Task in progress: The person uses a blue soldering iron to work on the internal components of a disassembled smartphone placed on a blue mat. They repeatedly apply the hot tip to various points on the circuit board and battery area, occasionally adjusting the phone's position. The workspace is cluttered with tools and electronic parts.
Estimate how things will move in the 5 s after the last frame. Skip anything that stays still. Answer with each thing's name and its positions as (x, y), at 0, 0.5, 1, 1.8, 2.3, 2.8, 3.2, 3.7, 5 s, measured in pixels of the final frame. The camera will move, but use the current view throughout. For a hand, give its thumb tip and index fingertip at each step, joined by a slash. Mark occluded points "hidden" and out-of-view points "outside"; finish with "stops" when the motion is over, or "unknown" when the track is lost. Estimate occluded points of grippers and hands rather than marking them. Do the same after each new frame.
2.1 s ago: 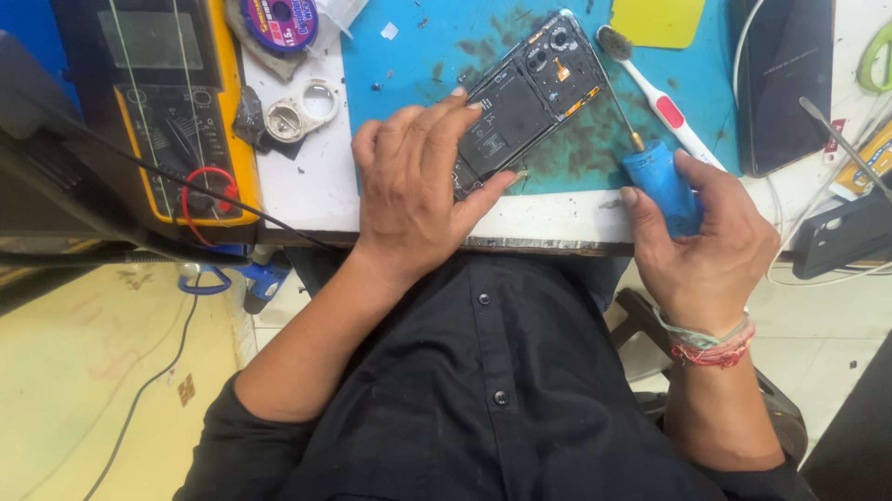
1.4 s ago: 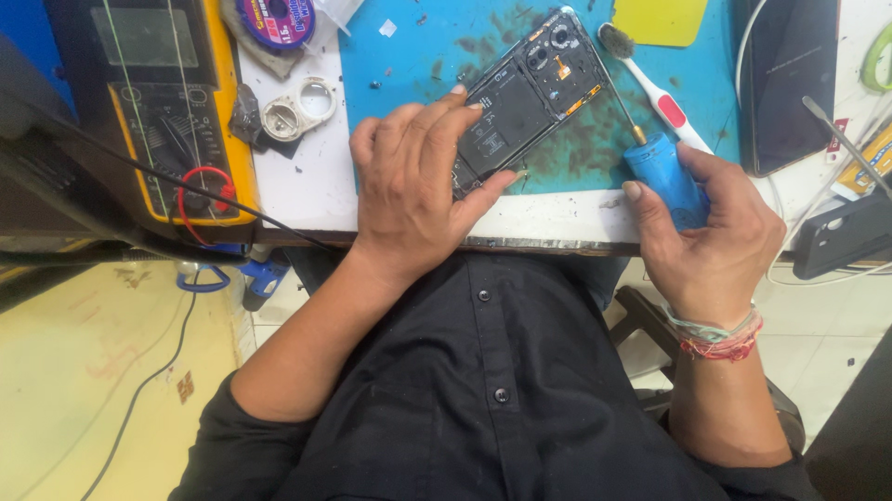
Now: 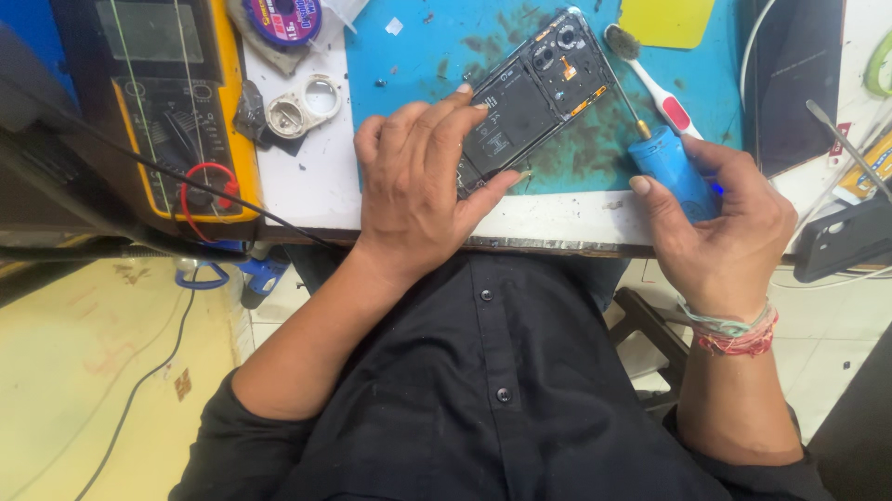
blue soldering-iron-style tool with metal tip: (670, 174) (670, 172) (670, 171) (668, 160) (668, 157) (665, 150) (659, 146) (653, 146) (623, 158)
disassembled black smartphone: (516, 106) (519, 104) (521, 102) (536, 45) (540, 34) (534, 25) (523, 26) (555, 30) (555, 30)
left hand: (511, 176)/(477, 108) (513, 176)/(477, 110) (514, 177)/(477, 111) (511, 173)/(476, 104) (511, 175)/(478, 107) (512, 172)/(477, 114) (513, 173)/(478, 115) (310, 279)/(313, 283) (339, 282)/(357, 278)
right hand: (638, 174)/(691, 154) (638, 174)/(692, 156) (635, 172)/(690, 152) (637, 164)/(687, 141) (640, 161)/(687, 136) (634, 154)/(684, 130) (627, 153)/(676, 125) (622, 155)/(671, 125) (598, 169)/(639, 134)

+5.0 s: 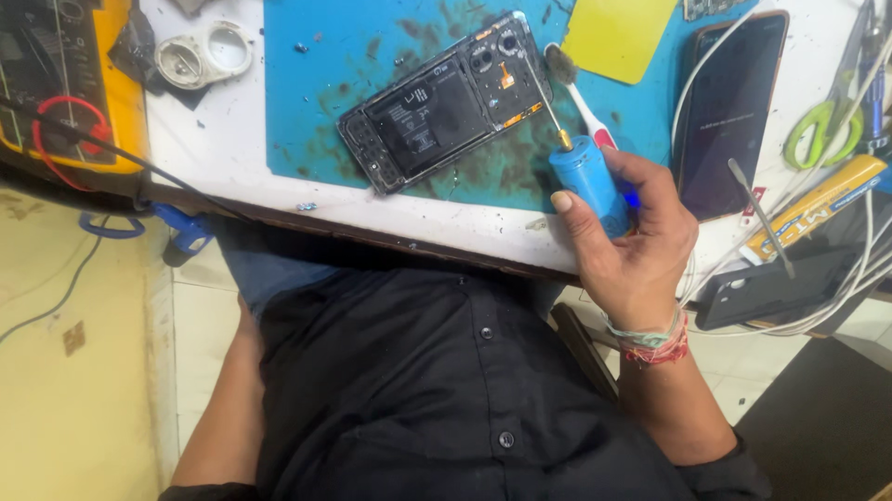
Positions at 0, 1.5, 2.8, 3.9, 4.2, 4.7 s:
blue soldering-iron-style tool with metal tip: (587, 185) (477, 237) (457, 242) (449, 229) (438, 250) (439, 309)
pink utility knife: hidden outside (613, 140) (649, 89) outside outside
left hand: (269, 262)/(291, 259) (512, 230)/(523, 159) (500, 256)/(491, 180) (478, 237)/(474, 167) (472, 258)/(469, 193) (472, 345)/(492, 292)
right hand: (560, 192)/(607, 161) outside (705, 150)/(690, 118) (647, 124)/(652, 80) (695, 61)/outside (593, 301)/(598, 283)

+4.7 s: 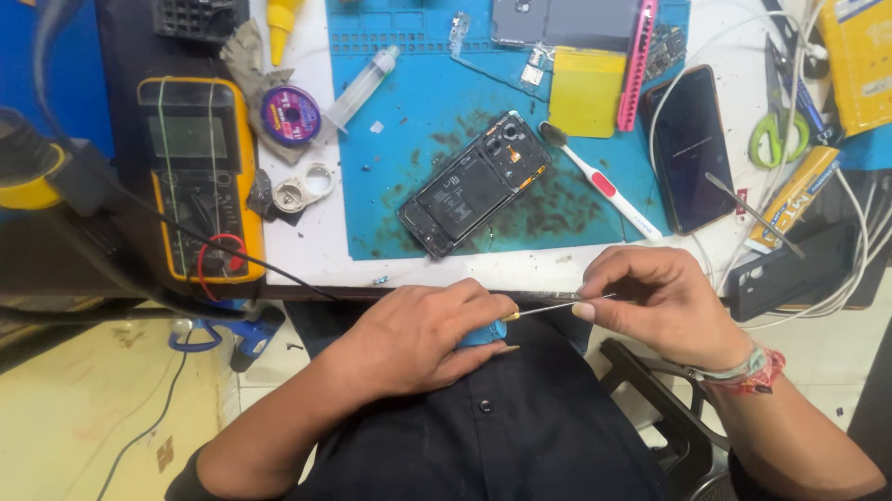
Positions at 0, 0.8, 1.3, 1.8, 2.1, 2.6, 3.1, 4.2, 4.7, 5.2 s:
blue soldering-iron-style tool with metal tip: (474, 331) (438, 295) (556, 306) (605, 255) (600, 244) (601, 223) (602, 218) (605, 211) (606, 209) (600, 215)
disassembled black smartphone: (475, 184) (475, 184) (475, 184) (490, 179) (489, 175) stops
left hand: (501, 354)/(508, 314) (466, 312)/(459, 266) (429, 193)/(457, 202) (518, 225)/(521, 190) (503, 219)/(521, 186) (502, 218)/(520, 183) (500, 221)/(518, 184) (502, 218)/(515, 183) (503, 217)/(517, 183) (495, 212)/(511, 176)
right hand: (588, 314)/(589, 301) (743, 268)/(756, 235) (532, 329)/(569, 271) (584, 260)/(620, 230) (579, 247)/(614, 219) (581, 227)/(611, 202) (584, 219)/(604, 197) (590, 219)/(611, 197) (581, 220)/(618, 189) (580, 225)/(615, 204)

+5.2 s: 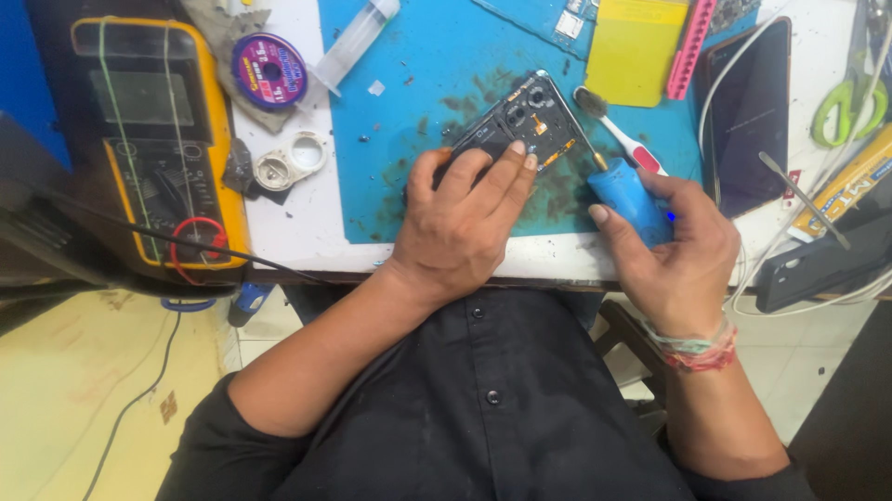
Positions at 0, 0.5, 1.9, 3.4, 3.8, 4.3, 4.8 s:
blue soldering-iron-style tool with metal tip: (629, 202) (620, 194) (643, 184) (638, 200) (632, 193) (626, 187) (635, 193)
right hand: (603, 212)/(647, 189) (594, 205)/(638, 180) (624, 202)/(652, 176) (607, 208)/(654, 181) (599, 197)/(646, 179) (598, 198)/(642, 168) (603, 202)/(649, 175)

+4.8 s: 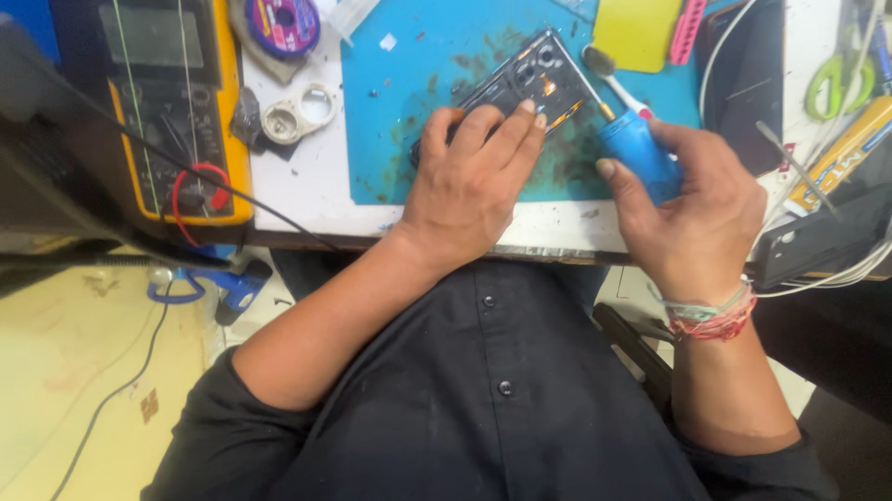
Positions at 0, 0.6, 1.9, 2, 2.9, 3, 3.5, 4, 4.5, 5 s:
blue soldering-iron-style tool with metal tip: (640, 156) (638, 155) (623, 140) (624, 144) (620, 167) (607, 174) (619, 170) (563, 214) (523, 247) (522, 247)
left hand: (510, 167)/(537, 117) (513, 169)/(539, 119) (514, 165)/(539, 118) (514, 165)/(541, 119) (511, 167)/(537, 118) (511, 167)/(537, 118) (496, 188)/(474, 106) (483, 201)/(412, 113) (485, 224)/(403, 101) (467, 229)/(406, 94)
right hand: (609, 166)/(653, 138) (607, 166)/(654, 135) (594, 156)/(637, 122) (592, 157)/(636, 130) (594, 185)/(635, 141) (585, 190)/(621, 146) (597, 189)/(635, 145) (548, 230)/(571, 187) (512, 266)/(528, 218) (516, 272)/(531, 225)

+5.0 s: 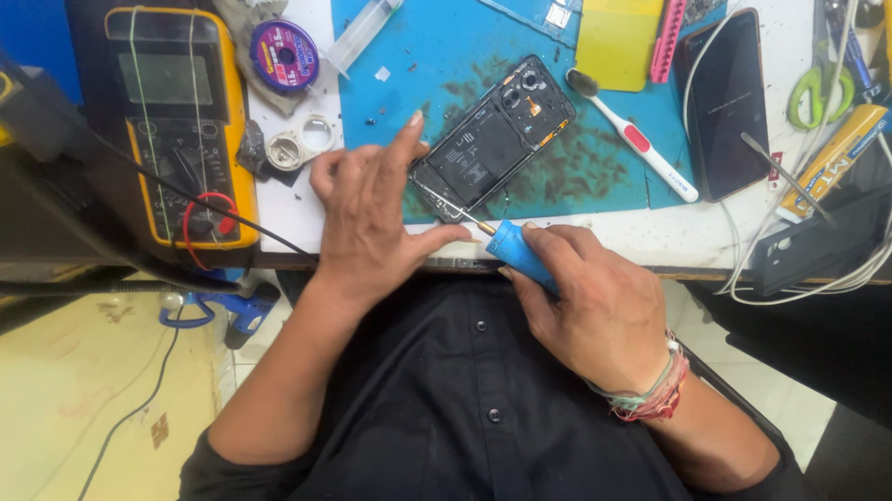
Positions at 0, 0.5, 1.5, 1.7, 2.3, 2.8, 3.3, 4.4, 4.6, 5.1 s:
blue soldering-iron-style tool with metal tip: (523, 255) (522, 256) (528, 255) (530, 254) (558, 279) (525, 266) (689, 279) (645, 295) (654, 300) (675, 298)
left hand: (471, 241)/(410, 118) (468, 241)/(412, 120) (471, 244)/(415, 123) (469, 238)/(415, 120) (466, 234)/(414, 119) (465, 235)/(408, 119) (480, 228)/(427, 129) (515, 237)/(525, 192) (532, 231)/(533, 187) (532, 229)/(535, 186)
right hand: (518, 279)/(530, 234) (514, 278)/(526, 231) (513, 275)/(530, 226) (515, 274)/(532, 226) (548, 303)/(557, 260) (520, 295)/(531, 246) (694, 274)/(688, 262) (625, 302)/(655, 267) (629, 306)/(665, 275) (648, 296)/(690, 268)

